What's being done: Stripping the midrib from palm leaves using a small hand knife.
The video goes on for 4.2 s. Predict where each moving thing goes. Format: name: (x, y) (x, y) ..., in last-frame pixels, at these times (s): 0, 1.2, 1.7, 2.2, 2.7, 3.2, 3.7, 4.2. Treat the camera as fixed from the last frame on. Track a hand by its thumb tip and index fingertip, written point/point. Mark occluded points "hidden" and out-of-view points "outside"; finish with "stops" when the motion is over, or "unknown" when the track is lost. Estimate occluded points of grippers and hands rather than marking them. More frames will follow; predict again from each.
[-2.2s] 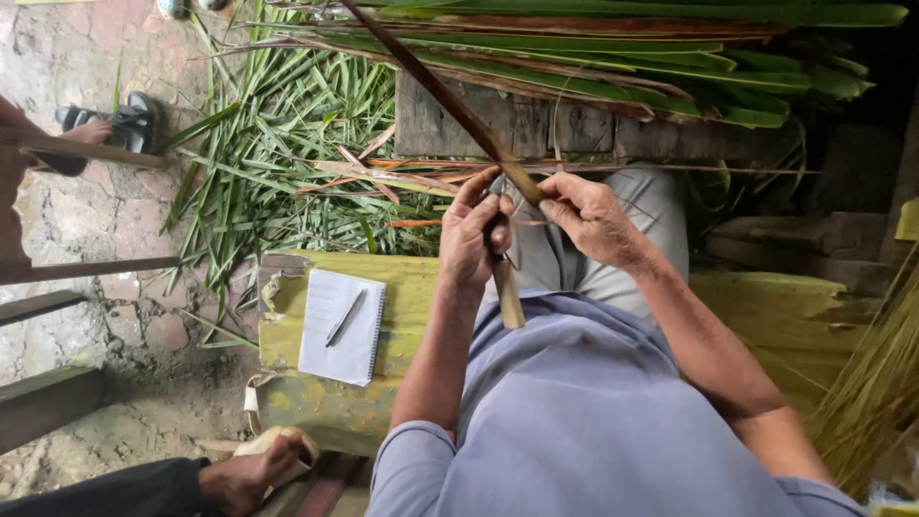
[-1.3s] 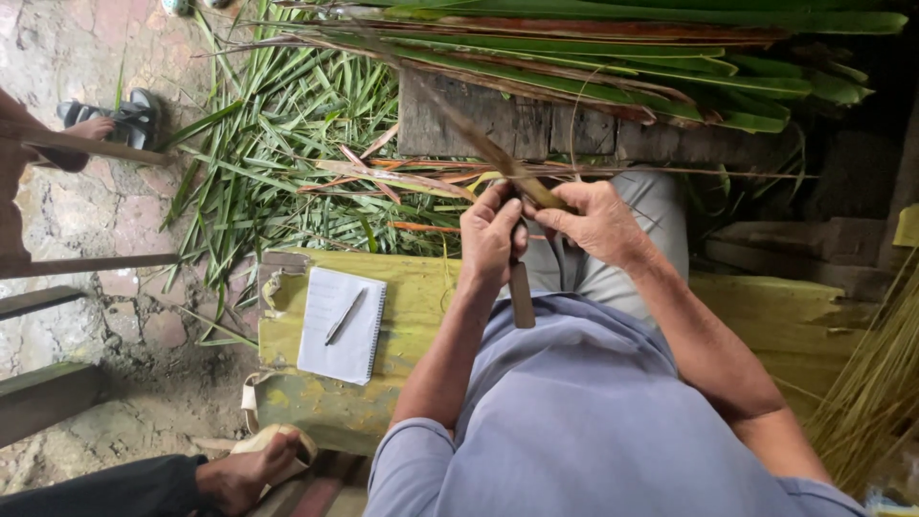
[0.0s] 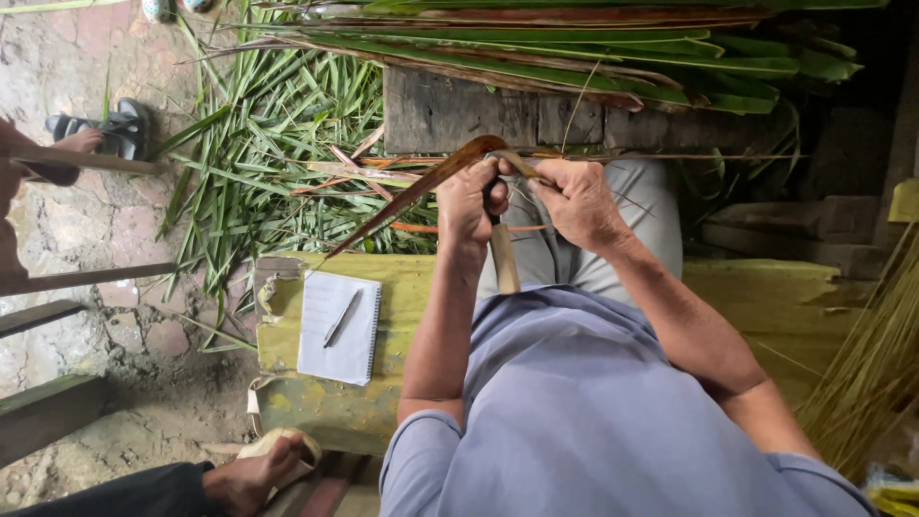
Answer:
small knife with wooden handle: (498, 234) (497, 294) (482, 241) (369, 163) (546, 271) (539, 258) (569, 282) (563, 274)
brown palm leaf with yellow midrib: (452, 164) (571, 30) (533, 85) (559, 208) (492, 110) (503, 133) (523, 138) (533, 153)
left hand: (487, 160)/(489, 162) (534, 244)/(538, 197) (473, 169)/(477, 156) (320, 103)/(330, 98) (557, 210)/(562, 186) (545, 195)/(545, 177) (582, 221)/(582, 200) (570, 211)/(572, 191)
right hand: (530, 190)/(541, 204) (565, 48)/(557, 49) (568, 123)/(595, 57) (603, 230)/(594, 228) (597, 211)/(595, 202) (624, 245)/(623, 230) (617, 227)/(614, 222) (628, 249)/(622, 237)

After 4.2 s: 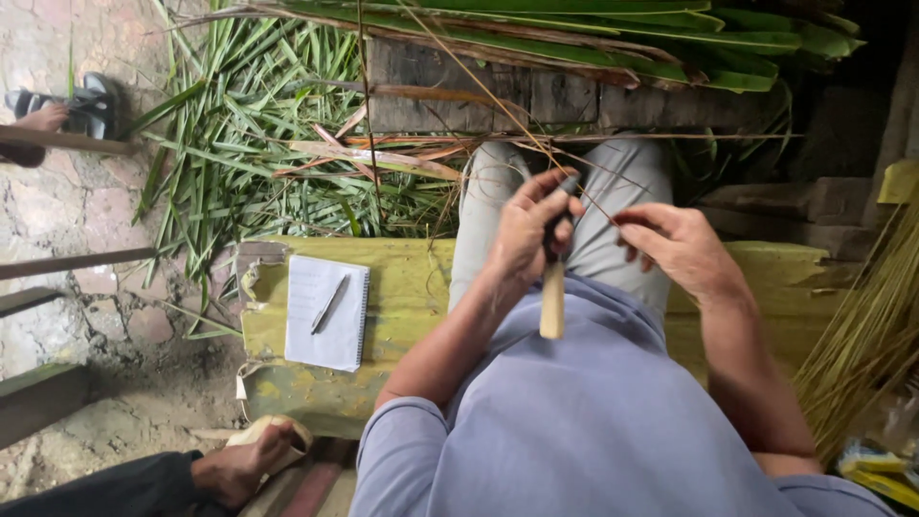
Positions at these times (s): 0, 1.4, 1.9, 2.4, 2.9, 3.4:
small knife with wooden handle: (554, 258) (556, 271) (516, 244) (456, 226) (527, 257) (523, 243)
brown palm leaf with yellow midrib: (524, 132) (523, 136) (529, 163) (583, 206) (565, 161) (562, 182)
left hand: (562, 193)/(564, 172) (573, 206)/(578, 180) (514, 175)/(517, 155) (438, 152)/(432, 128) (527, 184)/(532, 158) (520, 174)/(516, 154)
right hand: (621, 232)/(615, 220) (601, 211)/(606, 202) (626, 240)/(627, 228) (682, 258)/(678, 248) (636, 221)/(635, 209) (620, 228)/(621, 212)

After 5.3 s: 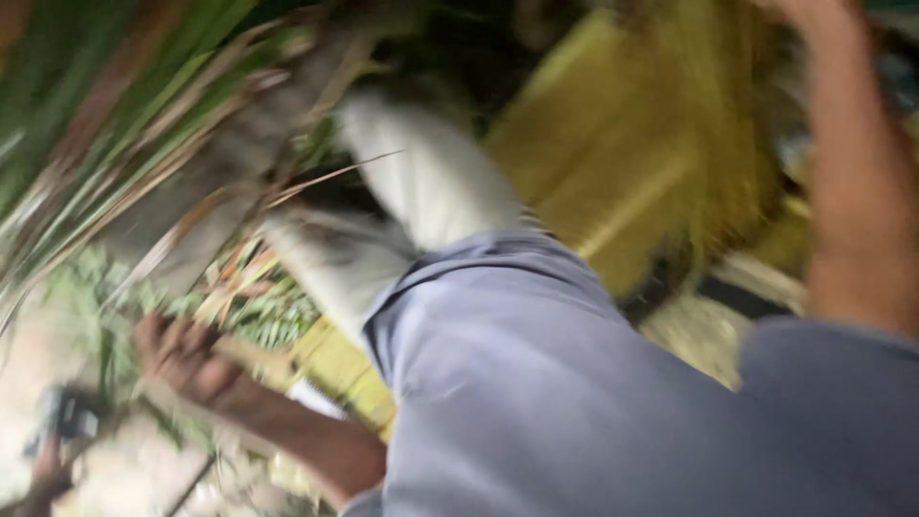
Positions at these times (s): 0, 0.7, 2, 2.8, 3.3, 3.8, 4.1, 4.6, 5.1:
small knife with wooden handle: (241, 352) hidden (356, 295) (430, 316) (498, 279) (464, 255) (507, 293) stops
reddish-brown palm leaf: hidden hidden (472, 28) (627, 96) (511, 172) (469, 178) (464, 145) (451, 160) (461, 155)
left hand: (138, 327)/(138, 324) (477, 182)/(473, 142) (329, 242)/(291, 225) (509, 261)/(504, 269) (505, 213)/(505, 184) (450, 194)/(448, 178) (514, 229)/(516, 206) (513, 232)/(517, 214) (514, 229)/(511, 207)

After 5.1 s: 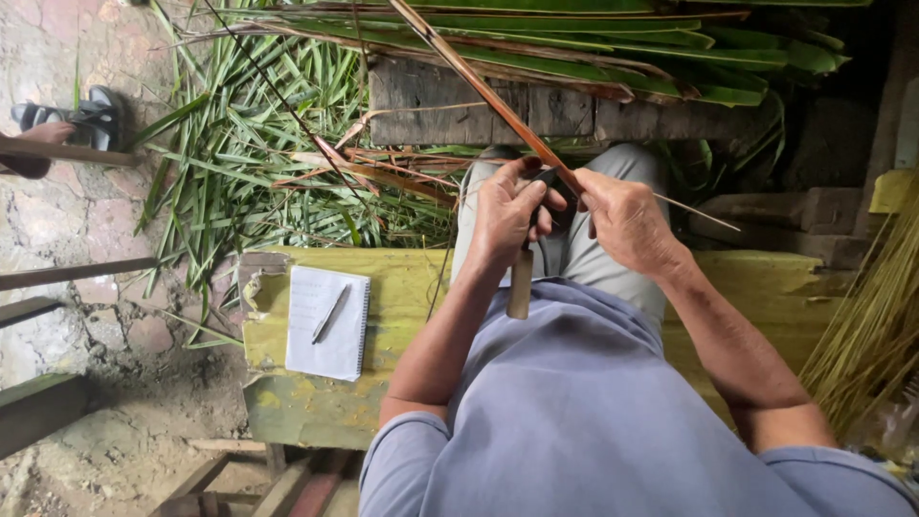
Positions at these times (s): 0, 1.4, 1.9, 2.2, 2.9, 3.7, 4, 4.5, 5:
small knife with wooden handle: (524, 247) (486, 234) (541, 256) (534, 256) (402, 221) (500, 235) (497, 234) (523, 255) (535, 259)
reddish-brown palm leaf: (495, 103) (493, 160) (560, 197) (570, 203) (686, 186) (576, 177) (583, 190) (555, 161) (553, 179)
left hand: (538, 184)/(536, 164) (487, 165)/(478, 150) (542, 195)/(532, 181) (539, 193)/(534, 186) (369, 175)/(362, 166) (494, 176)/(497, 167) (492, 172)/(493, 171) (528, 191)/(528, 166) (544, 195)/(538, 180)
right hand: (582, 189)/(564, 185) (607, 218)/(591, 214) (584, 216)/(570, 203) (597, 218)/(578, 209) (735, 196)/(730, 181) (569, 213)/(570, 204) (570, 223)/(573, 184) (589, 183)/(582, 180) (583, 191)/(576, 185)

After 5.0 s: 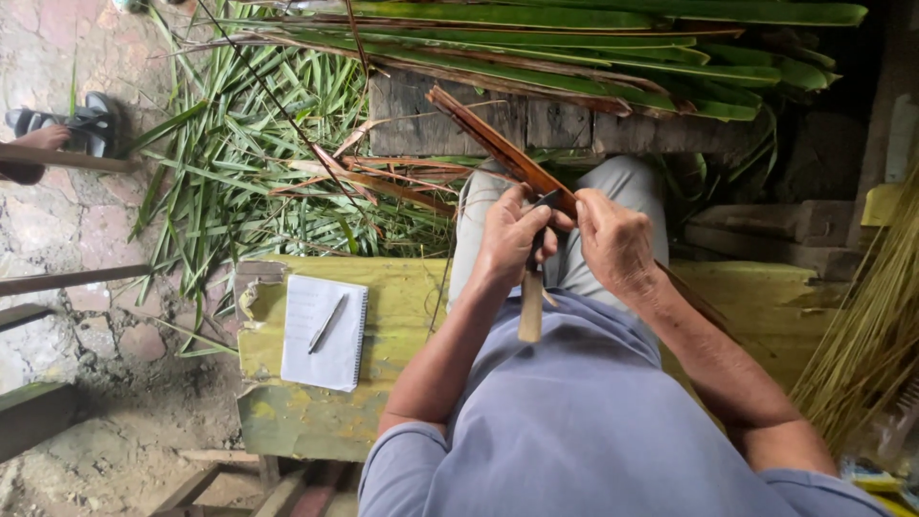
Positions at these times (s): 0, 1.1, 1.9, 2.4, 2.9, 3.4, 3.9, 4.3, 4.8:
small knife with wooden handle: (534, 270) (502, 258) (460, 258) (535, 285) (540, 289) (541, 286) (488, 253) (406, 220) (541, 295)
reddish-brown palm leaf: (553, 191) (554, 171) (555, 149) (548, 175) (546, 191) (543, 192) (560, 226) (571, 206) (559, 183)
left hand: (544, 207)/(538, 191) (493, 184)/(495, 192) (443, 197)/(429, 195) (550, 217)/(554, 196) (554, 217)/(557, 200) (554, 217)/(556, 201) (486, 185)/(482, 171) (386, 170)/(375, 166) (565, 229)/(572, 204)
right hand: (582, 204)/(576, 198) (600, 210)/(594, 204) (593, 201)/(589, 190) (574, 213)/(570, 209) (573, 218)/(570, 217) (576, 219)/(571, 216) (590, 250)/(584, 247) (622, 247)/(616, 243) (592, 222)/(589, 218)

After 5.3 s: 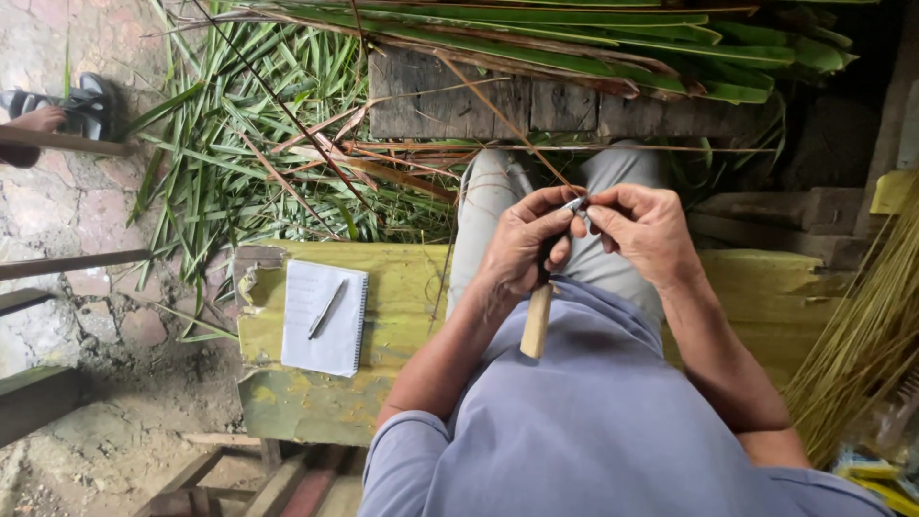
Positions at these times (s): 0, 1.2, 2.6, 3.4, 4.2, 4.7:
small knife with wooden handle: (544, 280) (464, 247) (528, 262) (474, 229) (486, 235) (470, 244)
reddish-brown palm leaf: (560, 177) (578, 190) (577, 191) (582, 219) (593, 224) hidden
left hand: (566, 212)/(570, 191) (448, 158)/(451, 159) (535, 188)/(530, 165) (463, 154)/(463, 132) (485, 164)/(478, 137) (457, 165)/(459, 144)
right hand: (589, 210)/(590, 208) (617, 225)/(611, 220) (615, 227)/(610, 221) (638, 251)/(627, 249) (644, 254)/(629, 255) unknown

